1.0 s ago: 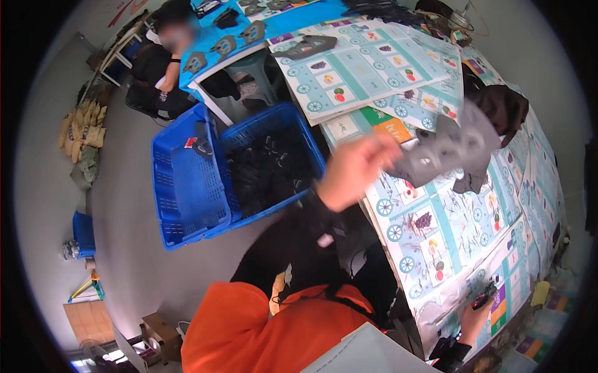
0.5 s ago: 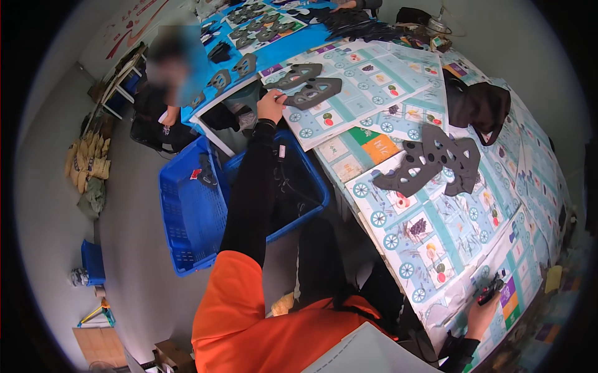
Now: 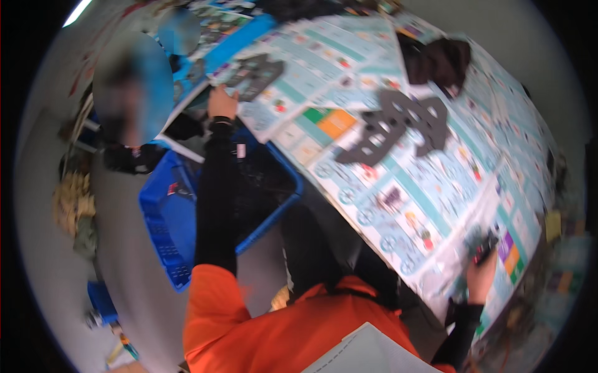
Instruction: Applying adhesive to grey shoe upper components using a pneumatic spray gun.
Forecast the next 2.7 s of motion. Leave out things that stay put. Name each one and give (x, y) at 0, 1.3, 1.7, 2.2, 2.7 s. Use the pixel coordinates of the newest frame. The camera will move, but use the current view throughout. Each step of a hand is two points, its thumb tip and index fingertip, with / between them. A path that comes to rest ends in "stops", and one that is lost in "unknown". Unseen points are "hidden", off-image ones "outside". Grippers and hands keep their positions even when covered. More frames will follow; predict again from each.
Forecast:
grey shoe upper piece: (374, 141) (431, 228) (426, 222) (422, 225) (422, 225)
black and red pneumatic spray gun: (485, 249) (494, 264) (471, 254) (484, 247) (467, 273)
left hand: (243, 90)/(232, 89) (399, 223)/(392, 218) (396, 222)/(389, 219) (208, 166)/(181, 150) outside
right hand: (479, 255)/(490, 246) (484, 288)/(482, 264) (460, 276)/(467, 253) (475, 254)/(496, 234) (418, 272)/(425, 245)

